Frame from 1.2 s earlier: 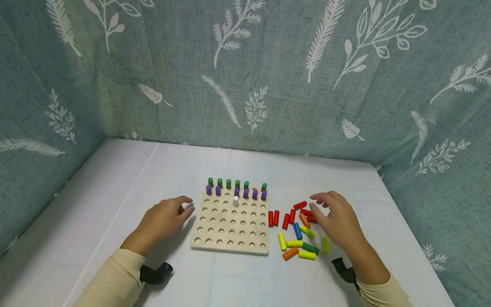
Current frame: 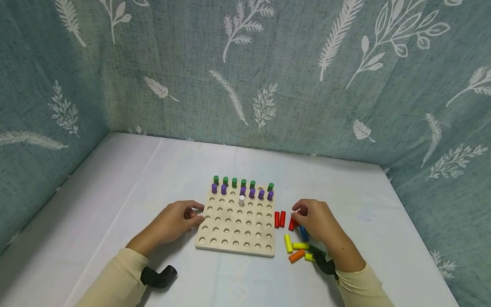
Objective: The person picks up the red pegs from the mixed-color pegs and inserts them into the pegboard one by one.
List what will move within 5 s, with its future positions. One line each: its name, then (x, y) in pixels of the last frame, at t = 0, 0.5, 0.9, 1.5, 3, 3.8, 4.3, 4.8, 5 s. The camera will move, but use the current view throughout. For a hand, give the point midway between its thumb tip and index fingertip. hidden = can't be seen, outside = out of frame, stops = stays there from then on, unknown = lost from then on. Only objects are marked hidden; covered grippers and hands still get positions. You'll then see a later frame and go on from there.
red peg: (299, 219) (298, 219) (298, 218) (299, 215) (291, 209) (269, 220) (242, 228) (219, 228) (215, 228)
right hand: (284, 213) (290, 212) (291, 213) (288, 214) (282, 210) (257, 222) (233, 230) (211, 229) (207, 227)

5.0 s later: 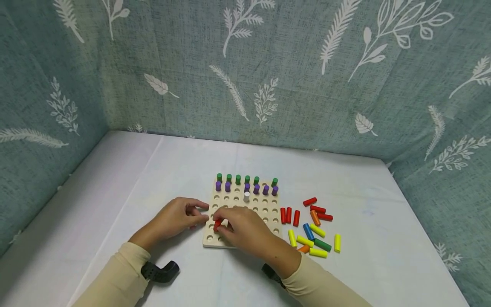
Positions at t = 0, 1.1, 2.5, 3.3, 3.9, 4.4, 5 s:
right hand: (209, 224) (203, 223) (255, 214) (287, 201) (290, 205) (287, 209) (286, 212)

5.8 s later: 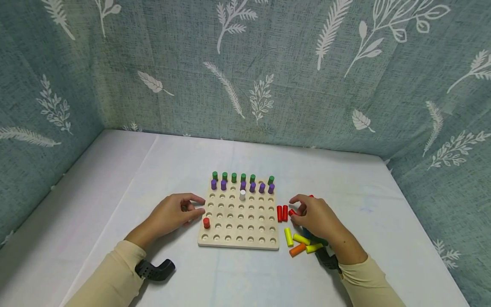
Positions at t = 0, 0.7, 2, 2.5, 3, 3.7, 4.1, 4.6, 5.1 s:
red peg: (292, 213) (287, 208) (259, 222) (234, 223) (221, 222) stops
right hand: (283, 211) (278, 205) (249, 220) (227, 223) (214, 222) (210, 222) (209, 223) (212, 221) (223, 226)

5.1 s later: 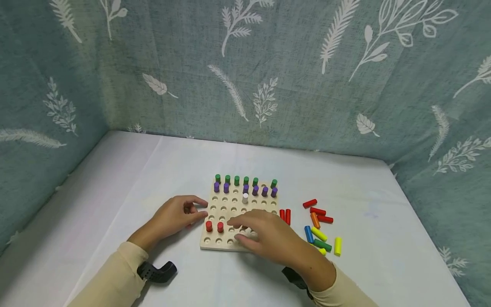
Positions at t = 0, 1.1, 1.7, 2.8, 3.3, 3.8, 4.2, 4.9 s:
red peg: (288, 217) (288, 217) (288, 217) (289, 215) (289, 214) (285, 210) (279, 211) (264, 217)
right hand: (226, 229) (279, 197) (278, 209) (278, 216) (278, 212) (275, 211) (268, 213) (254, 220)

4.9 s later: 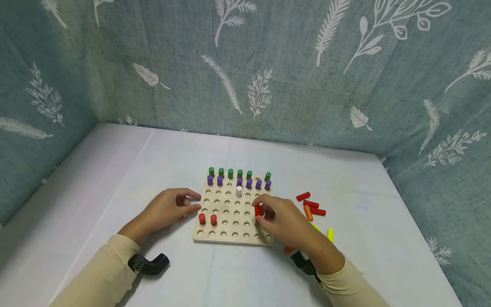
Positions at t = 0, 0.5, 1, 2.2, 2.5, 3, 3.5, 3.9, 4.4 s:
red peg: (258, 211) (240, 213) (228, 217) (224, 220) stops
right hand: (248, 213) (230, 215) (217, 219) (214, 220) (214, 220) (220, 223) (235, 222) (247, 216) (260, 209)

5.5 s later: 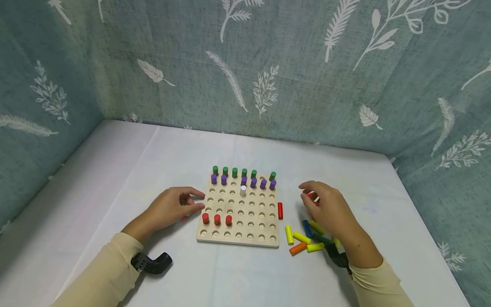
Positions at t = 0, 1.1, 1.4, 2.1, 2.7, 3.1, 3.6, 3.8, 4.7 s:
red peg: (316, 205) (316, 205) (316, 205) (314, 204) (314, 202) (312, 198) (309, 197) (306, 196) (301, 196)
right hand: (293, 193) (305, 196) (306, 198) (305, 201) (303, 200) (301, 198) (297, 195) (295, 196) (289, 198)

